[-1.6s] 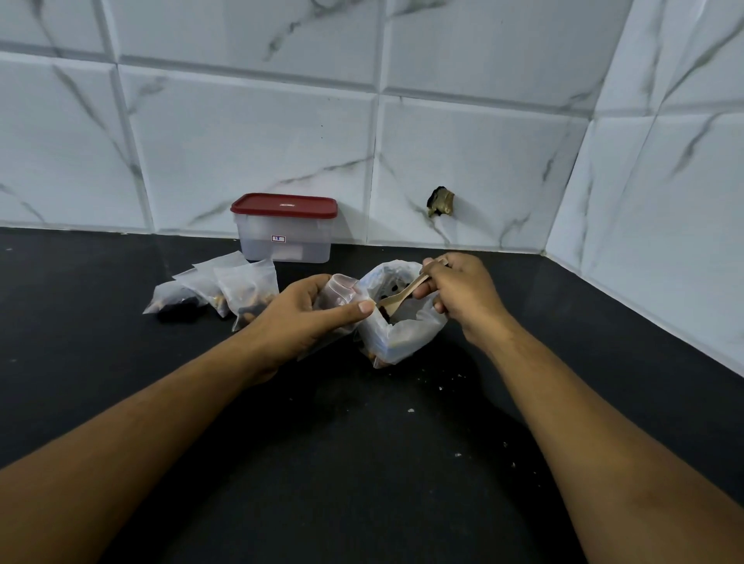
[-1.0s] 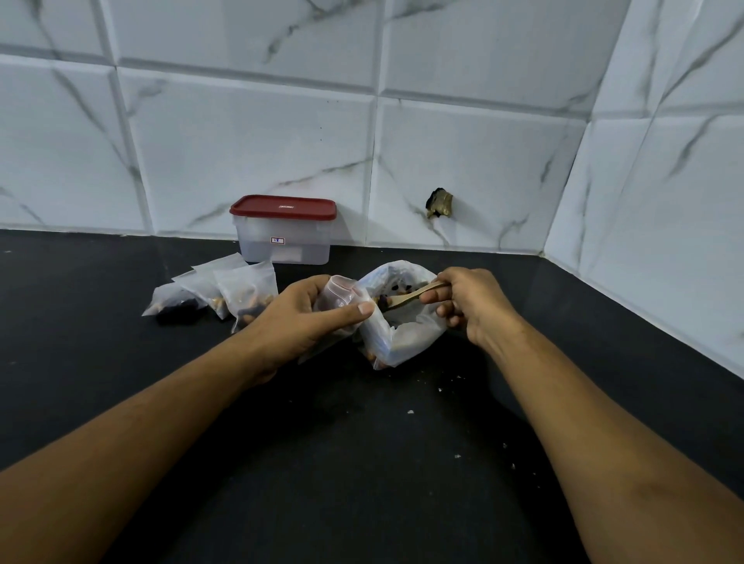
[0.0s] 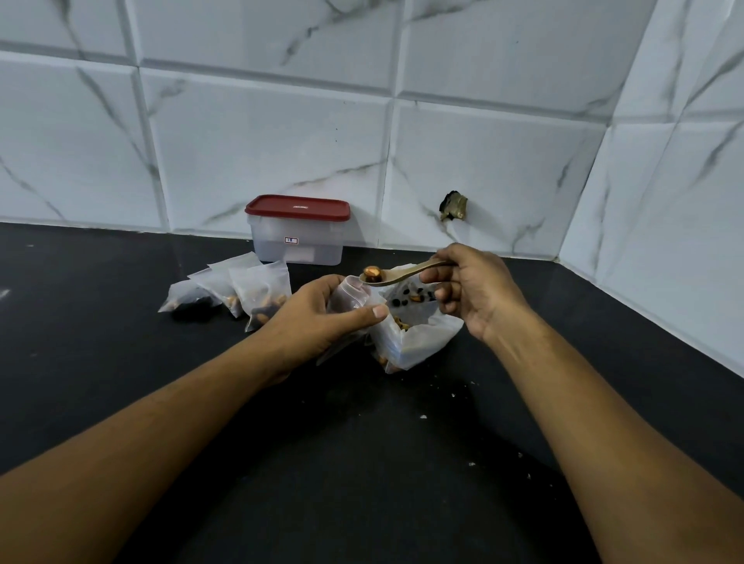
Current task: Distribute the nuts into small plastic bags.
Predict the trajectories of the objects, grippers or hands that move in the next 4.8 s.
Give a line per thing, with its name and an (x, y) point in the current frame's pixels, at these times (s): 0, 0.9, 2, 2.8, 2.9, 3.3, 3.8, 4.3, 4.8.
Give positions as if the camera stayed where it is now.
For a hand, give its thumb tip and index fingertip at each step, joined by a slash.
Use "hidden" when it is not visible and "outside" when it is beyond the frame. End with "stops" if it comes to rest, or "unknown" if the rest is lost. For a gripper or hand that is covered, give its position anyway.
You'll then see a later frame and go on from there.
wooden spoon: (402, 274) (380, 255) (423, 296) (430, 300) (432, 300) (437, 287) (405, 278) (381, 271) (388, 261)
left hand: (381, 310)/(373, 286) (373, 295)/(367, 283) (384, 302)/(384, 288) (382, 301)/(382, 288) (381, 303)/(381, 288) (381, 300)/(379, 288) (385, 313)/(380, 292) (378, 305)/(373, 289) (374, 297)/(363, 280)
right hand: (438, 257)/(428, 264) (403, 245)/(395, 241) (451, 257)/(433, 275) (452, 279)/(439, 290) (454, 278)/(443, 288) (467, 267)/(454, 275) (436, 257)/(423, 265) (390, 272)/(382, 265) (409, 246)/(400, 242)

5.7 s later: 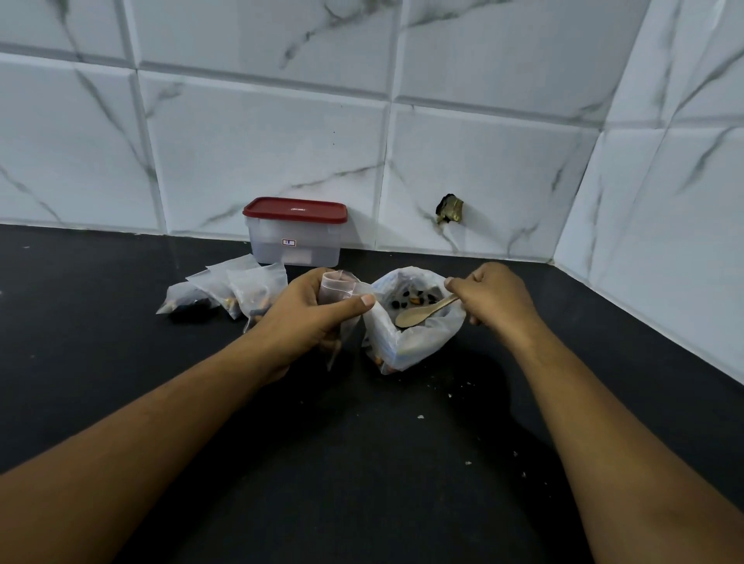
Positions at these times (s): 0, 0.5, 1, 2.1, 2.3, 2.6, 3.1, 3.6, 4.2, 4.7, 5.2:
wooden spoon: (428, 310) (464, 295) stops
small clear zip bag: (342, 307) (342, 311) (345, 314) (338, 309) (335, 298) (330, 270) (338, 289) (342, 293) (342, 294) (350, 296) (350, 293)
left hand: (370, 295)/(361, 281) (368, 318)/(353, 290) (335, 289)/(338, 286) (330, 287)/(335, 278) (328, 274)/(329, 274) (317, 239)/(318, 245) (332, 259)/(333, 261) (337, 268)/(339, 264) (337, 267)/(330, 272) (340, 272)/(342, 265) (334, 267)/(333, 268)
right hand: (452, 284)/(464, 306) (396, 251)/(410, 261) (359, 290)/(364, 271) (358, 290)/(360, 285) (357, 279)/(363, 276) (339, 294)/(350, 274) (365, 261)/(366, 257) (364, 269)/(365, 268) stops

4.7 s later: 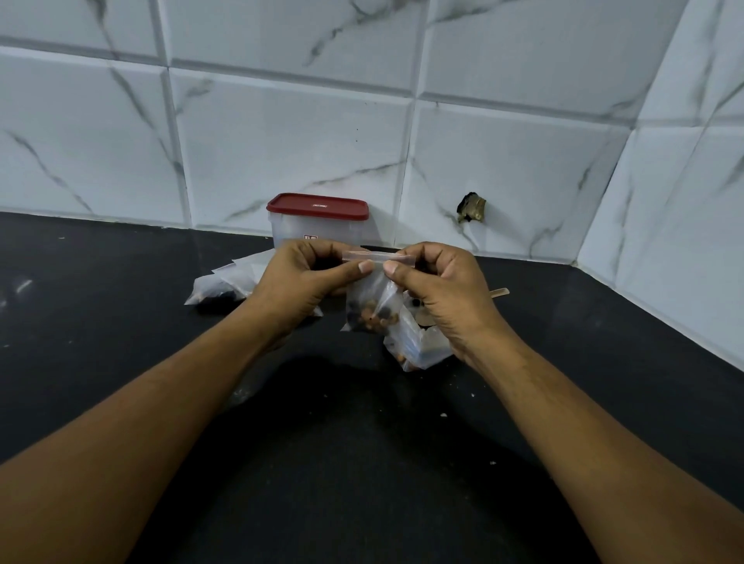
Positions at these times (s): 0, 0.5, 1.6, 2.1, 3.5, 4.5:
left hand: (365, 268)/(366, 261) (360, 263)/(358, 264) (369, 268)/(367, 267) (366, 265)/(369, 262) (359, 263)/(360, 266) (347, 250)/(355, 256)

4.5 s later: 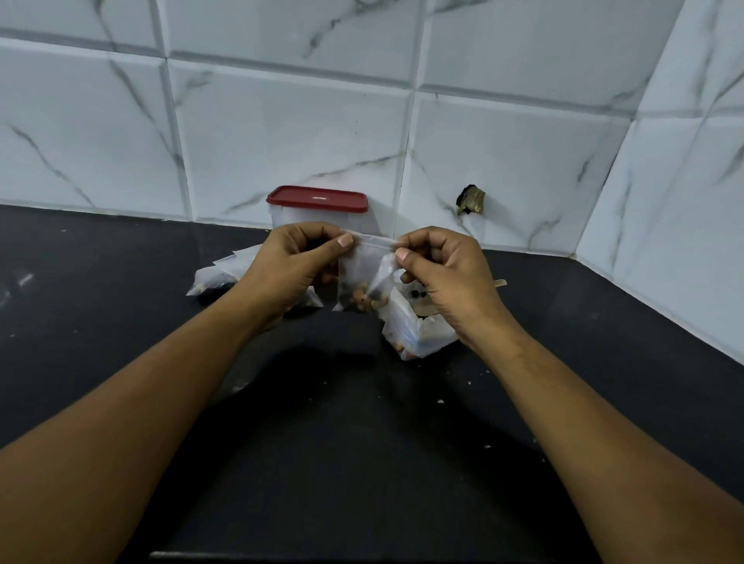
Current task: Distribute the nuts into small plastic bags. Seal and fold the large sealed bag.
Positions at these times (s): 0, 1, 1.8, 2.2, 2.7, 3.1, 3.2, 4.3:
wooden spoon: (498, 284) (498, 284) (498, 284) (498, 284) (478, 295) (464, 274) (470, 263) (429, 244)
small clear zip bag: (366, 274) (252, 285) stops
left hand: (345, 241)/(353, 247) (225, 263)/(219, 253) (320, 251)/(319, 239) (415, 265)/(410, 264) (408, 275)/(396, 263) (404, 276)/(398, 264) (404, 276)/(397, 263) (380, 238)/(378, 226)
right hand: (402, 256)/(398, 250) (364, 279)/(364, 273) (389, 258)/(392, 260) (468, 258)/(479, 252) (465, 272)/(477, 277) (450, 266)/(445, 257) (461, 255)/(449, 246) (423, 281)/(421, 270)

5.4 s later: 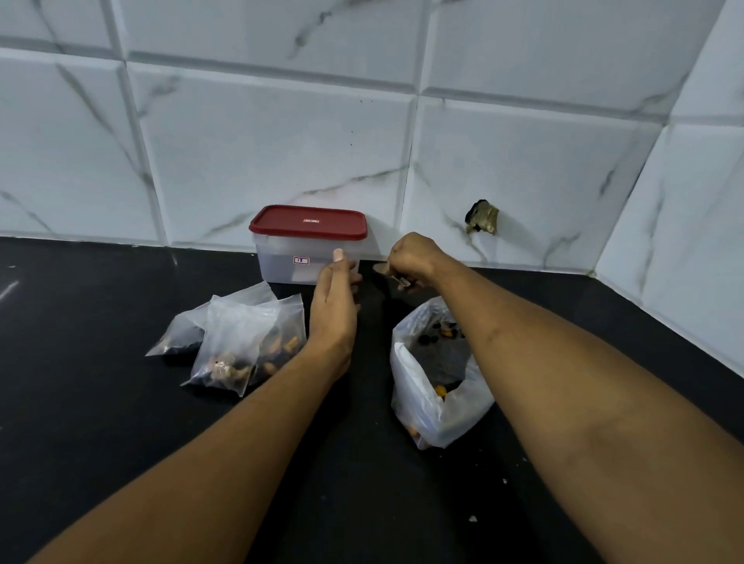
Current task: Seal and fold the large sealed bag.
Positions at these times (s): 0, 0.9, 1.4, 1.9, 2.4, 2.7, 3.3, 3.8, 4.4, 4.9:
large zip bag of nuts with blue seal: (439, 373) (439, 373) (439, 373) (453, 368) (447, 349) (442, 361) (426, 347) (447, 357) (421, 343) (413, 346)
left hand: (338, 252)/(359, 259) (346, 254)/(362, 263) (357, 260)/(364, 267) (414, 324)/(401, 344) (423, 328)/(425, 328) (420, 332)/(416, 331) (350, 337)/(357, 332) (393, 310)/(404, 316) (331, 316)/(356, 311) (389, 273)/(399, 309)
right hand: (397, 274)/(393, 276) (387, 276)/(384, 275) (413, 246)/(416, 244) (494, 333)/(505, 354) (479, 317)/(455, 311) (453, 327)/(444, 318) (496, 337)/(496, 336) (477, 300)/(456, 301) (496, 308)/(500, 316) (467, 363)/(437, 307)

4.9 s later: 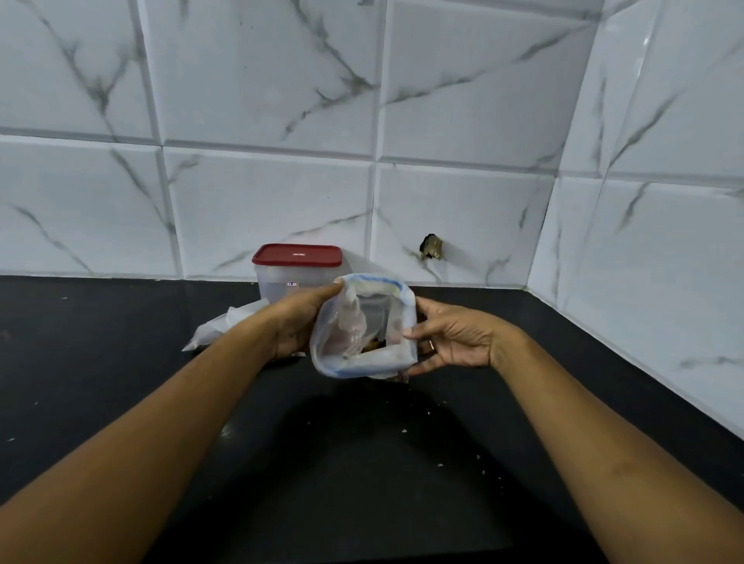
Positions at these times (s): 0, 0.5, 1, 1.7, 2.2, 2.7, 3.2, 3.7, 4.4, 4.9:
large zip bag of nuts with blue seal: (365, 328) (380, 325) (377, 309) (371, 321) (383, 331) (375, 299) (387, 328) (385, 316) (392, 330) (395, 340)
left hand: (349, 283)/(359, 308) (306, 312)/(316, 305) (332, 302)/(326, 305) (343, 314)/(333, 316) (431, 327)/(397, 309) (364, 255)/(371, 266) (399, 332)/(398, 295) (380, 283)/(396, 274) (364, 286)/(361, 257) (338, 302)/(354, 299)
right hand: (402, 339)/(384, 306) (448, 294)/(445, 289) (411, 285)/(411, 282) (403, 271)/(399, 289) (424, 354)/(420, 351) (429, 314)/(429, 316) (444, 334)/(438, 335) (436, 341)/(435, 323) (443, 256)/(439, 250) (339, 344)/(355, 321)

